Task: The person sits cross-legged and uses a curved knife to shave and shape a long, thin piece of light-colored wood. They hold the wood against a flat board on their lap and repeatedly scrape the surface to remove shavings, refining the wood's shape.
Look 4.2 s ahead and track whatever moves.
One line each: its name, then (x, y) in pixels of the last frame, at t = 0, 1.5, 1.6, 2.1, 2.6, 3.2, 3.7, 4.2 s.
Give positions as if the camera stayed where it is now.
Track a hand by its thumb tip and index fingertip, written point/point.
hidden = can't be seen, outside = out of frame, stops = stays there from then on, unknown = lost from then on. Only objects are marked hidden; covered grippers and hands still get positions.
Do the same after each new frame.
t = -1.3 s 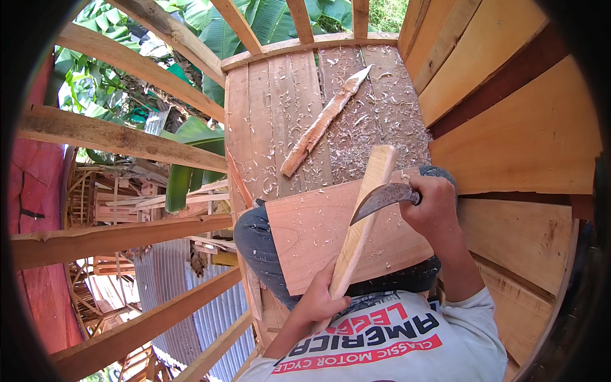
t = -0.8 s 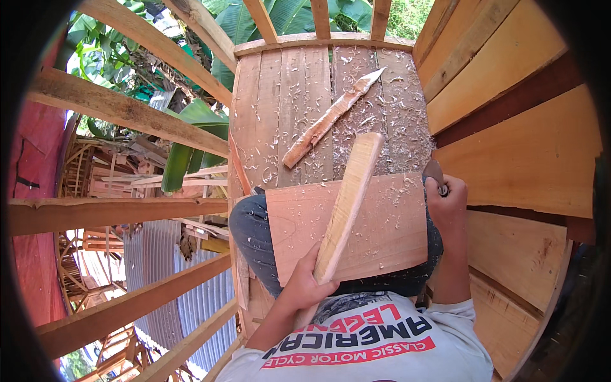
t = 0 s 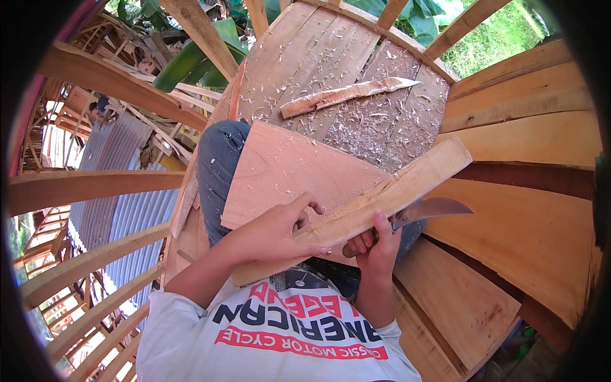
long light-colored wood piece: (368, 208) (310, 194) (311, 192) (310, 196) (310, 193) (310, 194) (315, 205) (321, 203)
curved knife: (424, 209) (324, 223) (328, 221) (305, 233) (323, 219) (335, 211) (332, 226) (331, 219)
left hand: (323, 252)/(318, 214) (269, 247)/(250, 228) (270, 246)/(251, 229) (269, 252)/(254, 239) (270, 250)/(262, 244) (268, 251)/(266, 245) (269, 251)/(274, 253) (270, 250)/(263, 264)
right hand: (381, 210)/(374, 204) (324, 230)/(348, 244) (328, 227)/(353, 241) (307, 240)/(334, 250) (319, 227)/(351, 238) (336, 216)/(366, 228) (332, 232)/(355, 245) (332, 223)/(362, 234)

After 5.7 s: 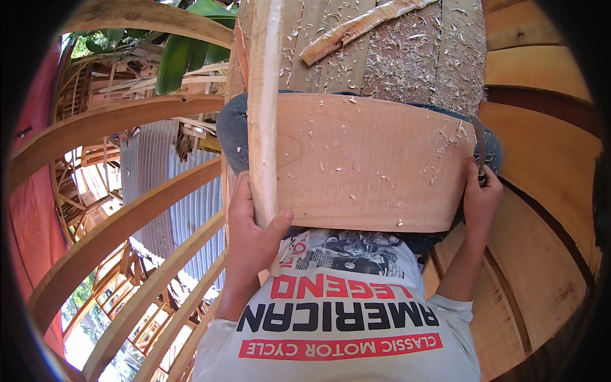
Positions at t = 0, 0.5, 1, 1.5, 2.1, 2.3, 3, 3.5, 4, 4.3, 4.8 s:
long light-colored wood piece: (264, 110) (382, 120) (435, 122) (432, 106) (431, 114) (441, 130) (405, 108) (390, 107) (395, 106) (396, 105) (387, 94)
curved knife: (480, 148) (408, 181) (477, 125) (423, 171) (427, 177) (501, 154) (421, 169) (461, 151) (407, 170) (408, 169) (384, 172)
left hand: (290, 212)/(273, 173) (358, 241)/(373, 188) (368, 237)/(350, 188) (365, 230)/(347, 188) (361, 242)/(345, 203) (360, 256)/(347, 216) (357, 251)/(352, 187) (351, 252)/(348, 191) (361, 246)/(348, 193) (363, 247)/(347, 195) (357, 244)/(340, 194)
right hand: (471, 157)/(473, 175) (403, 192)/(412, 191) (426, 141)/(415, 146) (424, 179)/(441, 187) (438, 181)/(454, 192) (490, 163)/(489, 184) (416, 181)/(449, 183) (453, 162)/(464, 179) (404, 183)/(440, 183) (406, 183)/(442, 183) (389, 188)/(424, 191)

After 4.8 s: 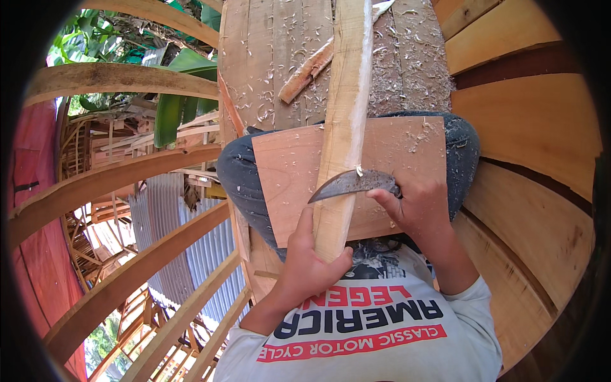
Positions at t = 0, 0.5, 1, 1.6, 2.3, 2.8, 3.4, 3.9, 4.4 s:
long light-colored wood piece: (346, 115) (329, 126) (359, 125) (347, 136) (387, 134) (386, 138) (377, 137) (391, 140) (337, 124)
curved knife: (360, 181) (346, 206) (383, 164) (411, 160) (389, 203) (402, 171) (376, 197) (449, 89) (356, 175)
left hand: (350, 249)/(326, 209) (343, 252)/(318, 219) (356, 249)/(334, 213) (349, 252)/(336, 201) (359, 270)/(356, 212) (359, 272)/(357, 213) (344, 269)/(356, 212) (352, 283)/(342, 254) (328, 266)/(337, 234)
right hand: (366, 194)/(402, 189) (360, 206)/(396, 201) (379, 180)/(408, 176) (403, 175)/(422, 180) (387, 213)/(409, 206) (397, 178)/(424, 174) (381, 194)/(404, 189) (444, 108)/(448, 135) (362, 185)/(380, 186)

